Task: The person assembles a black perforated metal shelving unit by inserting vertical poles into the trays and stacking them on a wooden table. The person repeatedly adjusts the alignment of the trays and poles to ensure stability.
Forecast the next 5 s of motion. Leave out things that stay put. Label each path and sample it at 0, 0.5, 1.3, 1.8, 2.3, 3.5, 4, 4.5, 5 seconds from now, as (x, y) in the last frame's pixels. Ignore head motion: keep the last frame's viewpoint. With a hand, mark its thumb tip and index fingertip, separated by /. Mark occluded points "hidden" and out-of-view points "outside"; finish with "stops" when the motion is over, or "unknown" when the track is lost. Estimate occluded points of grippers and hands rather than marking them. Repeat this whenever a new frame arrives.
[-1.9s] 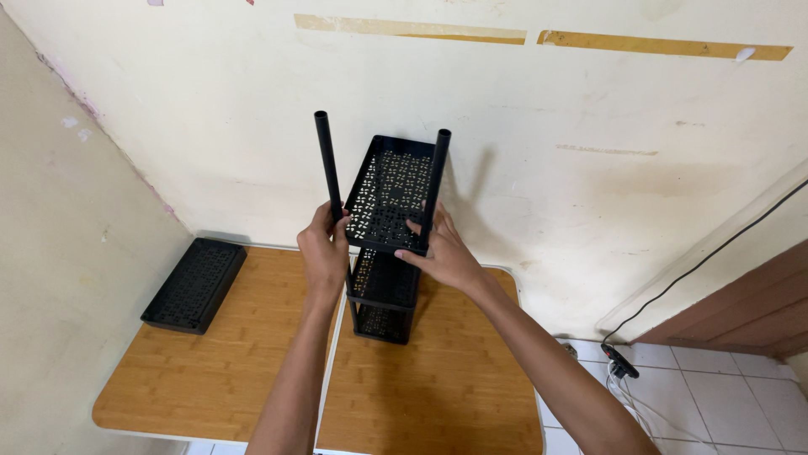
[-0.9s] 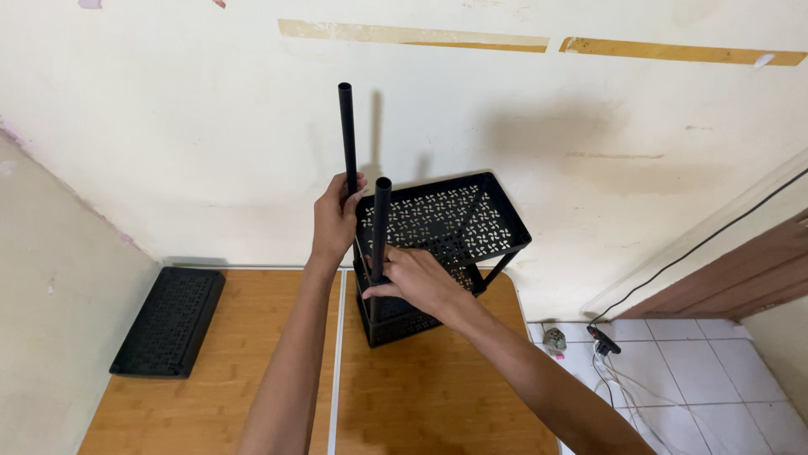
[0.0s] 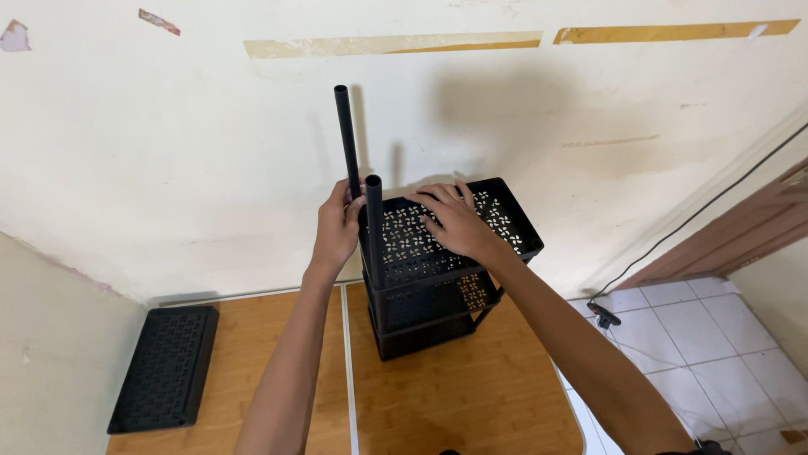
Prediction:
black perforated shelving unit: (438, 263) (438, 261) (441, 259) (439, 259) (440, 260) (439, 263) (446, 260) (457, 258) (456, 258)
left hand: (361, 197)/(362, 179) (358, 191)/(357, 182) (368, 186)/(366, 167) (363, 188)/(356, 186) (353, 197)/(357, 189) (365, 194)/(357, 190) (366, 198)/(357, 190) (379, 198)/(373, 193) (376, 193)/(368, 184)
right hand: (420, 221)/(408, 197) (431, 213)/(414, 190) (434, 210)/(416, 187) (432, 212)/(414, 189) (431, 212)/(414, 187) (433, 221)/(417, 192) (469, 203)/(463, 171) stops

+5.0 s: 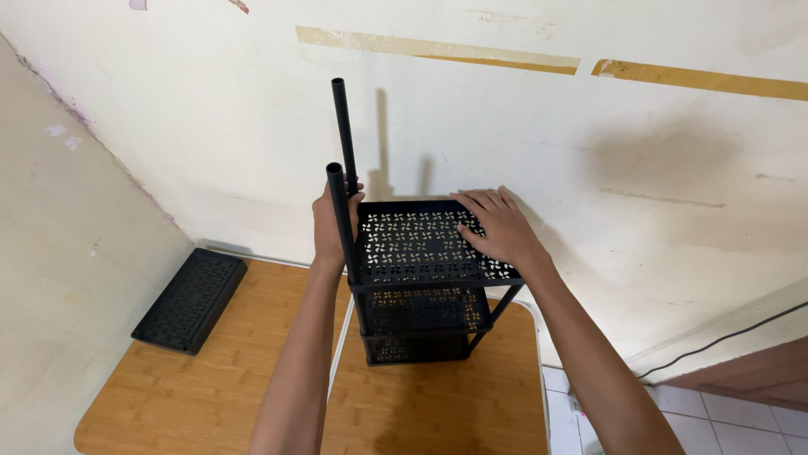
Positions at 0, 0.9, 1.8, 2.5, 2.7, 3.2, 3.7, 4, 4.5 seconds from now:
right hand: (456, 227)/(453, 195) (452, 226)/(451, 194) (450, 229)/(451, 196) (451, 229)/(451, 195) (447, 229)/(447, 198) (435, 223)/(440, 202) stops

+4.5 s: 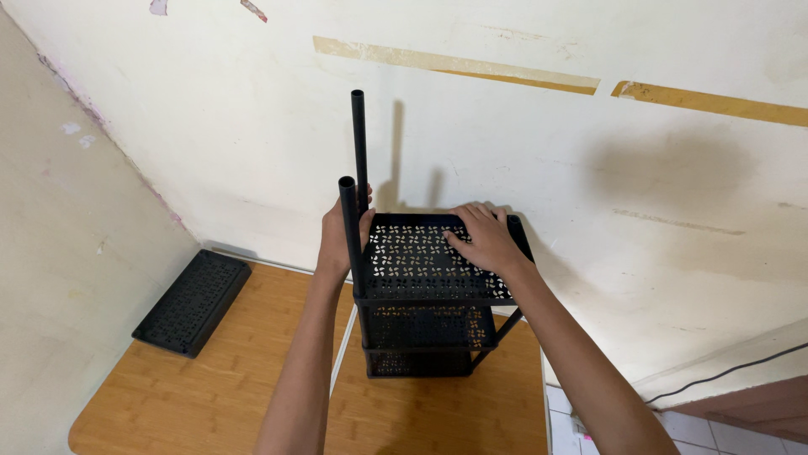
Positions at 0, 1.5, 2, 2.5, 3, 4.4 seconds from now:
black tubular pole: (361, 152) (357, 150) (359, 149) (357, 148) (356, 149) (343, 106)
left hand: (373, 202)/(369, 189) (368, 208)/(360, 201) (372, 207)/(361, 198) (370, 204)/(366, 189) (370, 208)/(365, 196) (365, 173)/(349, 162)
right hand: (447, 235)/(452, 215) (459, 245)/(449, 209) (457, 244)/(448, 209) (455, 244)/(447, 208) (455, 245)/(447, 210) (434, 232)/(437, 186)

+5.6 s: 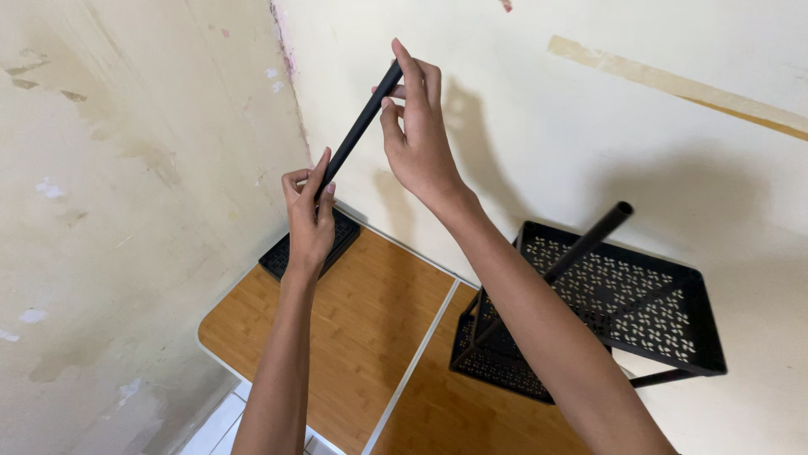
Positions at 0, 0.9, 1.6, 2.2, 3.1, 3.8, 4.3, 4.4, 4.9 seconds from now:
black perforated shelving unit: (583, 316) (583, 316) (583, 316) (583, 316) (583, 316) (583, 316) (516, 266) (515, 261) (512, 252)
black tubular pole: (357, 130) (297, 221) (324, 245) (319, 222) (315, 229) stops
left hand: (330, 184)/(328, 150) (287, 253)/(284, 242) (314, 265)/(312, 257) (309, 238)/(313, 230) (379, 122)/(392, 103) (528, 163)/(531, 163) (520, 154)/(522, 155) (508, 168)/(514, 164) (490, 185)/(497, 172)
right hand: (386, 101)/(396, 39) (331, 227)/(329, 191) (344, 263)/(334, 238) (339, 234)/(333, 209) (390, 115)/(386, 66) (559, 164)/(560, 148) (531, 218)/(547, 197) (531, 212)/(547, 192) (519, 202)/(516, 189)

